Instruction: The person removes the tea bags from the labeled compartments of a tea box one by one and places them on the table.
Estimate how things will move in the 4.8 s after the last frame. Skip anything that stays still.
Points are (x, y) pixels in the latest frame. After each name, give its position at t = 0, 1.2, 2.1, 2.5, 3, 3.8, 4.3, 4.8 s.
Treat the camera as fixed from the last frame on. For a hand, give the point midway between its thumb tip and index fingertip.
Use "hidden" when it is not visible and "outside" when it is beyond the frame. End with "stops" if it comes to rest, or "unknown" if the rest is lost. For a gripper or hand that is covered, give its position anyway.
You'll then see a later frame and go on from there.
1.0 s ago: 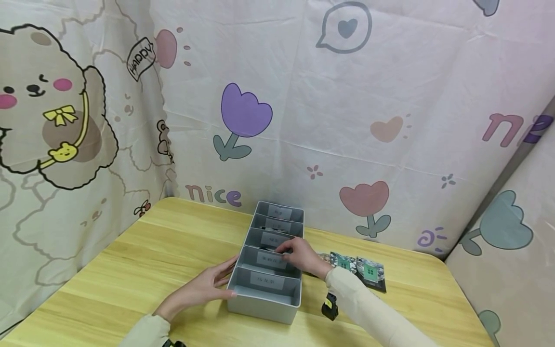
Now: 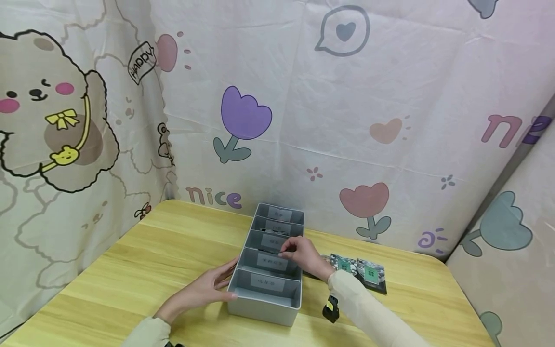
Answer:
green-label tea bag: hidden (296, 245) (338, 251) (358, 255) (384, 268) (408, 281) (407, 280) (402, 285)
right hand: (274, 257) (302, 233) (340, 239) (360, 243) (386, 257) (410, 272) (409, 269) (408, 268)

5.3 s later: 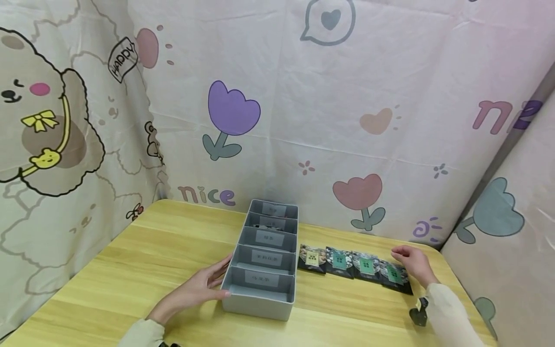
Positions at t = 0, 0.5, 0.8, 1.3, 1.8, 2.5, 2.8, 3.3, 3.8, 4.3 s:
right hand: (391, 256) (349, 248) (319, 242) (291, 229) (276, 220) (270, 226) (269, 229) (269, 228) (272, 225) (276, 216)

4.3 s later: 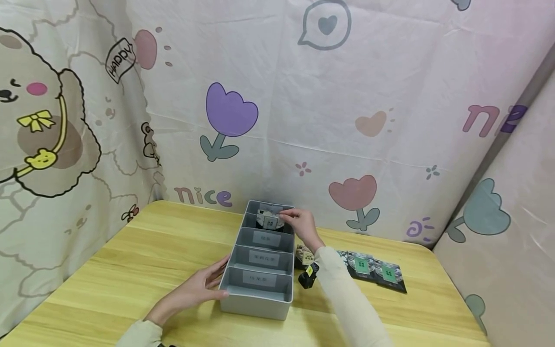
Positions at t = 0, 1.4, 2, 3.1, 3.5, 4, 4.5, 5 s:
white-label tea bag: (270, 221) (293, 242) (305, 257) (311, 277) (310, 284) (307, 290) (307, 292) (307, 297)
right hand: (274, 216) (299, 226) (312, 243) (316, 263) (315, 270) (311, 277) (312, 277) (314, 273)

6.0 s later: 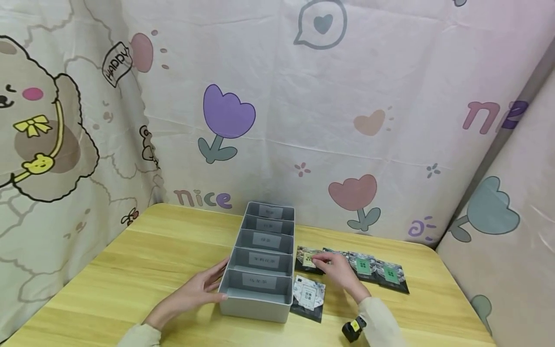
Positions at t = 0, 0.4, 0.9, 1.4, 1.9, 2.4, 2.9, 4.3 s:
right hand: (308, 262) (301, 247) (283, 234) (272, 229) (269, 233) (270, 237) (271, 235) (279, 222)

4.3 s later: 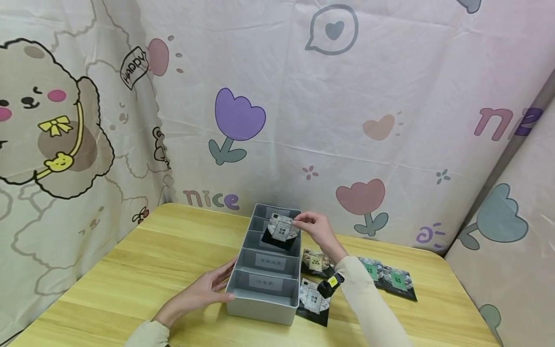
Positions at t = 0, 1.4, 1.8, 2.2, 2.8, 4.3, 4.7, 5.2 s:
white-label tea bag: (280, 231) (319, 272) (331, 279) (340, 283) (351, 304) (342, 307) stops
right hand: (287, 224) (322, 261) (333, 268) (343, 274) (354, 297) (349, 288) (349, 289) (338, 278)

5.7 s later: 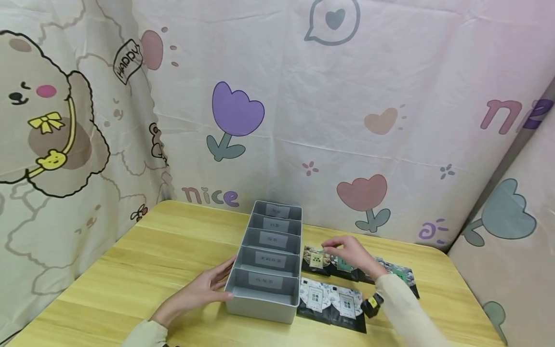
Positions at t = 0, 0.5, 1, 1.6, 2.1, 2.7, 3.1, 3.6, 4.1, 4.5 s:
red-label tea bag: hidden hidden hidden hidden hidden (279, 216) (276, 213) (282, 211) (300, 215) (301, 239)
right hand: (319, 250) (292, 228) (286, 213) (282, 219) (283, 222) (281, 220) (280, 214) (287, 209) (305, 210) (307, 231)

